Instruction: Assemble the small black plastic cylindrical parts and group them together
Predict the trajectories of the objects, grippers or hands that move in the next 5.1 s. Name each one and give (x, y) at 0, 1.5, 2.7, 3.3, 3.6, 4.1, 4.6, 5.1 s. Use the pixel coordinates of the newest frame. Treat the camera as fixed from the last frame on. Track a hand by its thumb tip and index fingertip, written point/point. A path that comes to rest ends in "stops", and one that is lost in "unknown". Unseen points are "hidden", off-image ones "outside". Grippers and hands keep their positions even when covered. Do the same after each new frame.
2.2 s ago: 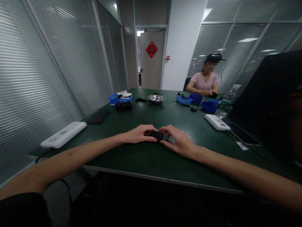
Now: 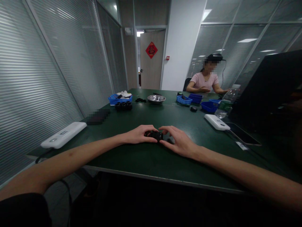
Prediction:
right hand: (162, 142)/(160, 131) (148, 153)/(139, 147) (162, 139)/(161, 131) (162, 139)/(160, 131) (163, 138)/(159, 131) (162, 140)/(159, 131) (160, 143)/(159, 129) (162, 142)/(158, 129)

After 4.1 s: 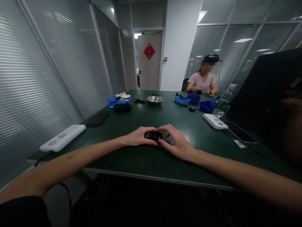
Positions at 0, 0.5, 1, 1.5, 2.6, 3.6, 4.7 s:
left hand: (157, 145)/(161, 135) (157, 147)/(162, 135) (157, 148)/(160, 135) (156, 147)/(163, 134) (157, 147)/(162, 132) (157, 146)/(159, 138) (156, 139)/(157, 130)
right hand: (161, 141)/(158, 132) (158, 143)/(158, 129) (161, 142)/(157, 130) (159, 143)/(157, 128) (163, 142)/(157, 126) (158, 141)/(157, 133) (164, 139)/(164, 131)

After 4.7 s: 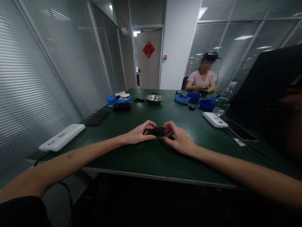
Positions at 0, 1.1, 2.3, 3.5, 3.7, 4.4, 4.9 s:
left hand: (156, 138)/(156, 128) (156, 131)/(154, 132) (156, 140)/(156, 135) (156, 140)/(156, 133) (156, 142)/(155, 134) (156, 138)/(156, 133) (154, 136)/(155, 129)
right hand: (164, 138)/(163, 130) (161, 142)/(159, 134) (163, 143)/(158, 134) (163, 143)/(159, 134) (163, 143)/(159, 134) (164, 140)/(161, 131) (165, 139)/(165, 133)

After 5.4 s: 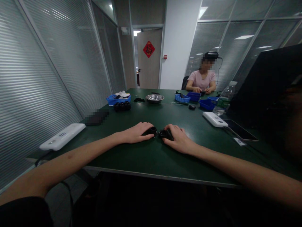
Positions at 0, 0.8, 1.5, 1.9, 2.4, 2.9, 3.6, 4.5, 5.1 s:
black plastic part with cylindrical end: (166, 134) (165, 135) (165, 136) (165, 136) (165, 136) (165, 136) (165, 136) (161, 132) (160, 133)
left hand: (154, 136)/(156, 130) (154, 137)/(155, 131) (155, 138)/(154, 131) (154, 139)/(154, 130) (154, 139)/(153, 131) (154, 138)/(154, 131) (154, 138)/(154, 131) (155, 140)/(158, 134) (154, 140)/(157, 136)
right hand: (164, 139)/(165, 133) (164, 140)/(162, 132) (163, 142)/(162, 134) (163, 141)/(163, 134) (162, 141)/(162, 134) (163, 141)/(162, 134) (162, 141)/(162, 134) (160, 135)/(154, 127) (158, 137)/(154, 133)

